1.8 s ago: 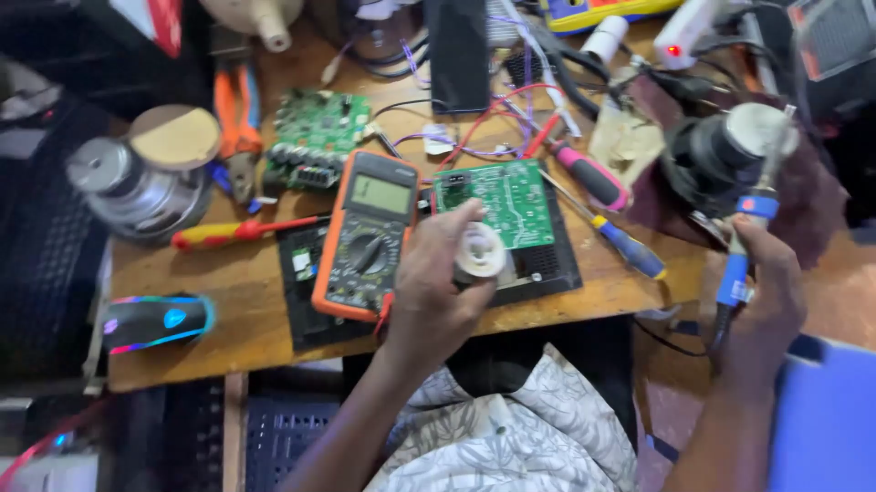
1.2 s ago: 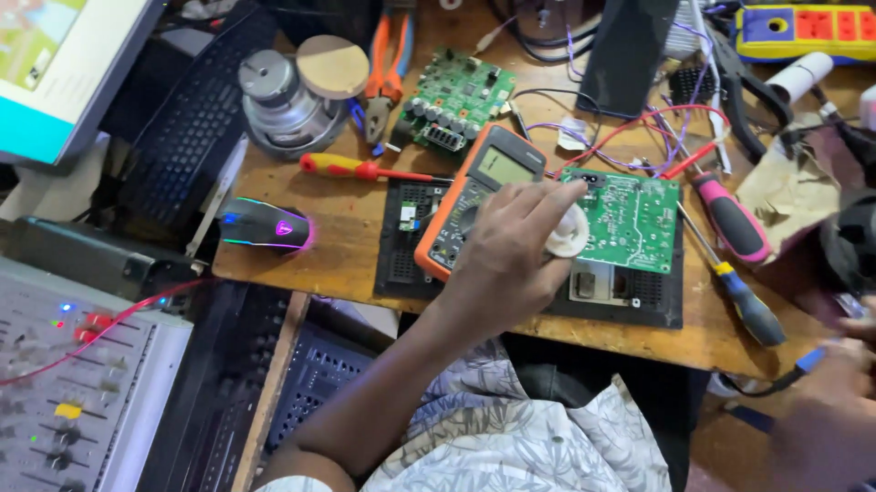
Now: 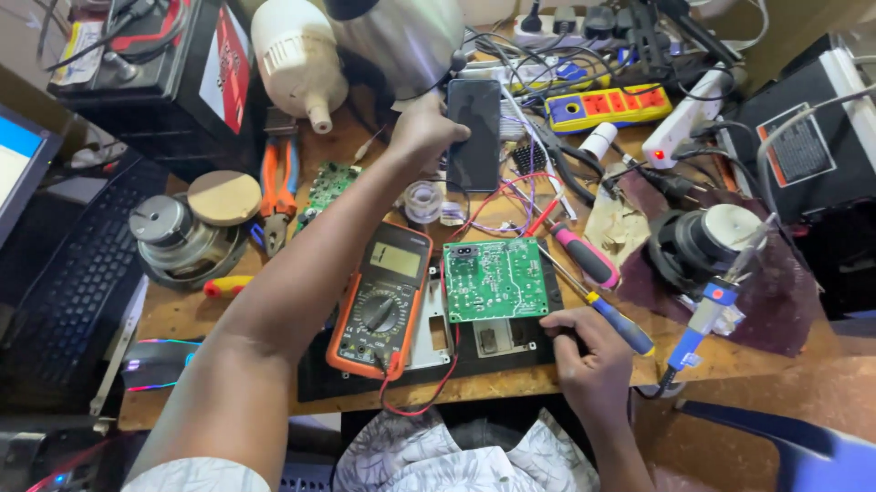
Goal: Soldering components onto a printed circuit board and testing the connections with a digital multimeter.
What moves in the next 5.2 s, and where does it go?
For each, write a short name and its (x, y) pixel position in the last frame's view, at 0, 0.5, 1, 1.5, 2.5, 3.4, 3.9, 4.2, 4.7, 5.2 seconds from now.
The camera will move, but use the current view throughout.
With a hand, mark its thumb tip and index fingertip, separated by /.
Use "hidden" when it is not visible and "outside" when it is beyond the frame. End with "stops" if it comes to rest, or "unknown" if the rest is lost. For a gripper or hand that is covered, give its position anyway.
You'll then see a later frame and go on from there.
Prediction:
black smartphone: (474, 135) (395, 122) (490, 146) (491, 155) stops
orange digital multimeter: (382, 301) (382, 301) (382, 301) (382, 301) (326, 280) (351, 279) stops
left hand: (471, 135)/(455, 123) (382, 118)/(379, 113) (479, 138)/(468, 130) (465, 252)/(472, 216) (355, 327)/(319, 288) (464, 336)/(457, 295) (471, 332)/(460, 276) (474, 326)/(458, 272) (475, 321)/(470, 263) (472, 326)/(470, 262)
right hand: (567, 339)/(543, 329) (566, 335)/(543, 327) (570, 336)/(547, 326) (573, 330)/(550, 322) (543, 297)/(542, 269) (527, 315)/(536, 274) (527, 316)/(536, 275) (529, 315)/(546, 265) stops

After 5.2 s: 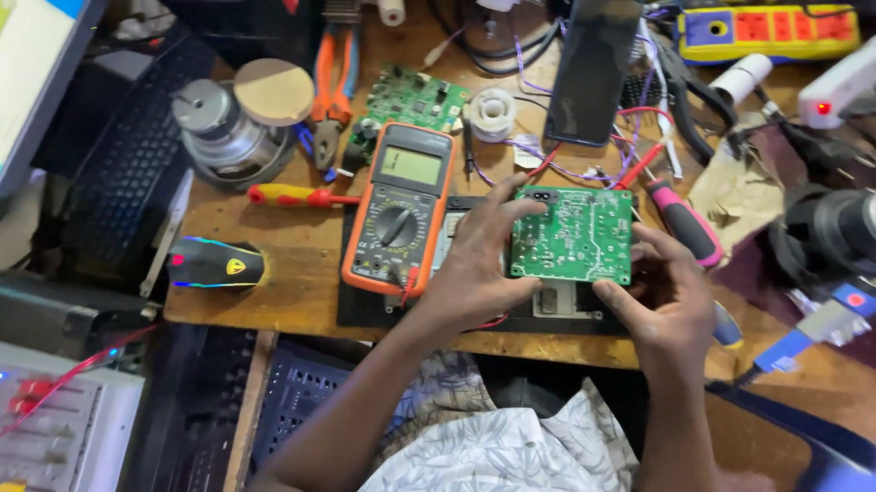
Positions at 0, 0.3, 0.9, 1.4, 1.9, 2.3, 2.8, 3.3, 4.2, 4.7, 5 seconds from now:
blue soldering iron: (846, 305) (846, 305) (846, 305) (846, 305) (846, 305) (846, 305) (846, 305) (846, 305) outside (720, 239) (703, 228)
green circuit board with black socket: (572, 235) (572, 233) (573, 236) (576, 233) (577, 231) (579, 230) (578, 229) (600, 227) (600, 234) stops
left hand: (532, 285)/(545, 212) (536, 290)/(545, 208) (543, 292)/(544, 191) (543, 291)/(546, 191) (549, 287)/(544, 182) (543, 284)/(547, 184) (542, 278)/(545, 183) (557, 252)/(558, 174) (535, 254)/(542, 224) (554, 293)/(551, 236) (543, 285)/(533, 235)
right hand: (595, 282)/(636, 229) (593, 286)/(639, 231) (595, 285)/(639, 232) (598, 281)/(643, 226) (611, 277)/(650, 224) (610, 284)/(657, 229) (609, 291)/(660, 233) (628, 293)/(646, 259) (866, 352)/outside (671, 282)/(699, 230) (670, 267)/(696, 247)

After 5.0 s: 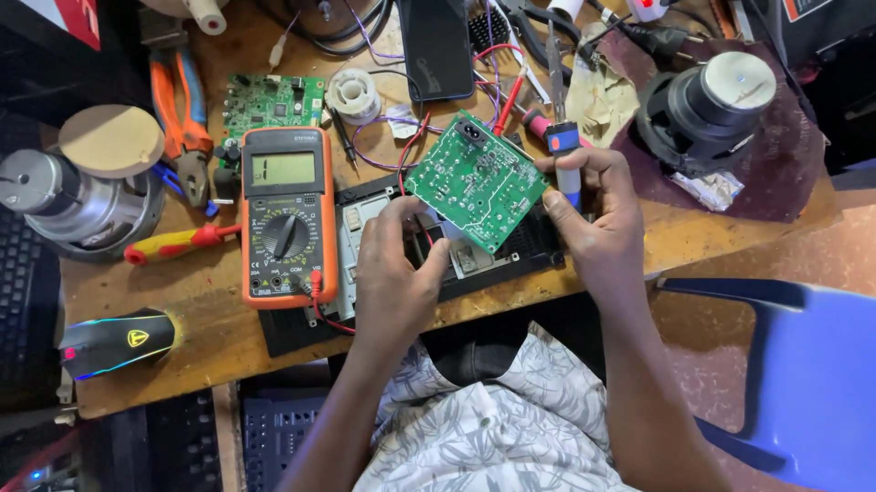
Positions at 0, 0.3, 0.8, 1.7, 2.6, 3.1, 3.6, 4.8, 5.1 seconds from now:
blue soldering iron: (564, 145) (541, 165) (545, 165) (586, 237) (576, 230) stops
green circuit board with black socket: (476, 182) (459, 165) (455, 164) stops
left hand: (447, 248)/(420, 203) (445, 237)/(406, 167) (436, 245)/(405, 155) (441, 224)/(418, 187) stops
right hand: (548, 191)/(561, 164) (512, 215)/(542, 192) (543, 215)/(550, 190) (618, 257)/(602, 238) (612, 231)/(592, 229) (613, 219)/(594, 225) (615, 212)/(595, 222) stops

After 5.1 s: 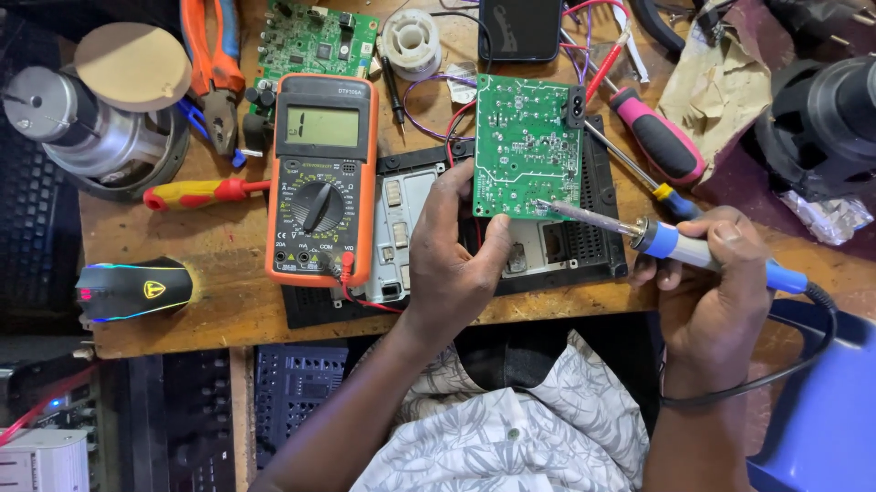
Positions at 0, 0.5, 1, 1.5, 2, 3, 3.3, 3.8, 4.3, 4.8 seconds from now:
blue soldering iron: (664, 242) (665, 242) (667, 242) (666, 242) (664, 241) (665, 251) (665, 251) (663, 252) (639, 289) (631, 290)
right hand: (719, 232)/(684, 239) (719, 231)/(684, 237) (722, 233)/(689, 240) (720, 233)/(686, 240) (716, 232)/(686, 238) (721, 241)/(689, 245) (721, 240)/(690, 247) (721, 243)/(689, 248) (668, 318)/(668, 297) (654, 318)/(657, 305)

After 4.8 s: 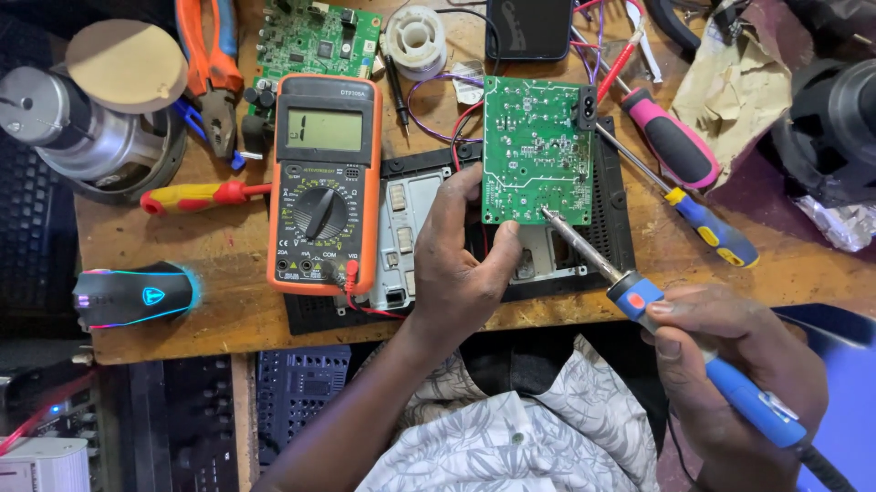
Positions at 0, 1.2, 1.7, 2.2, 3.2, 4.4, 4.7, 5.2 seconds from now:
blue soldering iron: (642, 301) (650, 303) (643, 295) (626, 307) (628, 306) (699, 244) (694, 247) (692, 246)
right hand: (666, 330)/(669, 316) (692, 332)/(681, 313) (676, 325)/(674, 308) (638, 341)/(637, 329) (640, 338)/(637, 326) (753, 254)/(724, 243) (747, 254)/(719, 242) (746, 252)/(716, 243)

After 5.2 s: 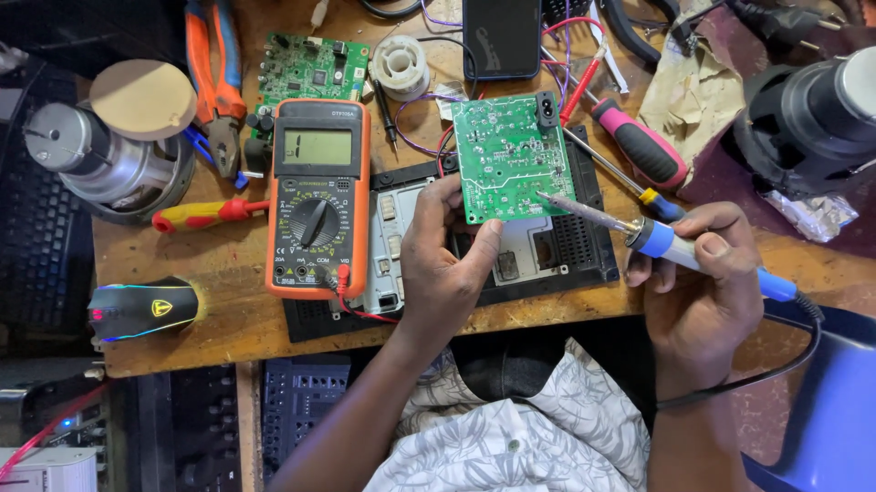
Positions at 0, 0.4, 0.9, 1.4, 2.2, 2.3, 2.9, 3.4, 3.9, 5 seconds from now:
white solder wire spool: (400, 67) (400, 67) (400, 67) (400, 67) (441, 113) (443, 212) (511, 350) (525, 356) (522, 350) hidden
blue soldering iron: (658, 241) (665, 234) (674, 216) (679, 225) (680, 213) (673, 219) (617, 242) (617, 253) (595, 273) (658, 237)
left hand: (496, 223)/(476, 184) (501, 228)/(479, 189) (474, 235)/(467, 200) (445, 143)/(422, 86) (426, 113)/(457, 79) (432, 184)/(465, 159) (528, 360)/(543, 316) (557, 371)/(546, 340) (567, 343)/(567, 329) (490, 216)/(489, 221)
right hand: (706, 243)/(681, 238) (717, 241)/(693, 232) (677, 257)/(700, 235) (693, 250)/(706, 235) (699, 246)/(709, 202) (693, 257)/(703, 212) (611, 316)/(631, 278) (599, 319)/(626, 309) (567, 339)/(582, 323) (701, 244)/(707, 223)

